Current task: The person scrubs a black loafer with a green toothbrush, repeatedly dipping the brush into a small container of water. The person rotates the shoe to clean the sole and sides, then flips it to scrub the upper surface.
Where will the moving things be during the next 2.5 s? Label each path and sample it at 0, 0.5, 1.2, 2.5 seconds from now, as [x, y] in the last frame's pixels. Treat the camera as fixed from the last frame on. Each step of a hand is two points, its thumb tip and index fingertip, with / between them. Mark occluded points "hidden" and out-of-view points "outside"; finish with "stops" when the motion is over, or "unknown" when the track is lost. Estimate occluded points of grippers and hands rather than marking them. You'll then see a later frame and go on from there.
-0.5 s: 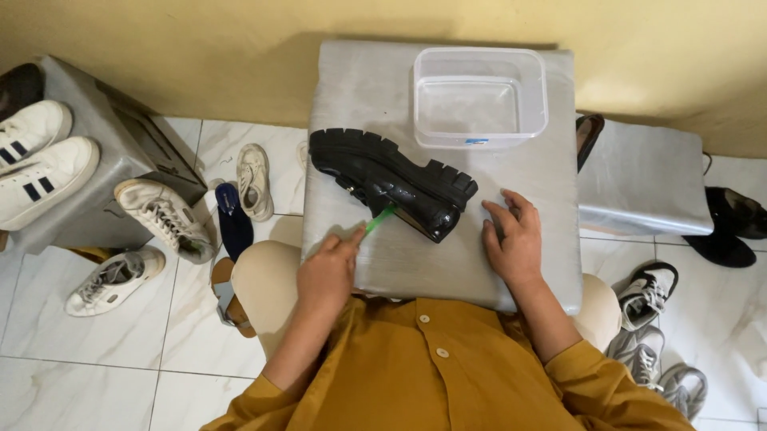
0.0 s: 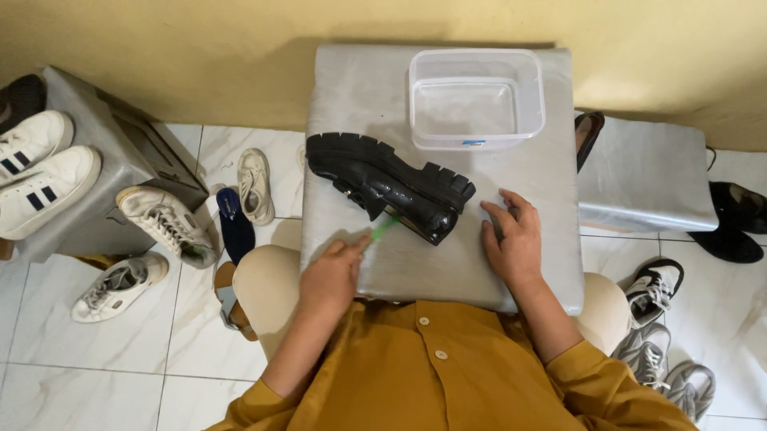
green toothbrush: [381, 230] [401, 245] [381, 230] [393, 239]
left hand: [359, 261]/[371, 240] [379, 275]/[393, 253] [361, 262]/[372, 238] [372, 270]/[387, 246]

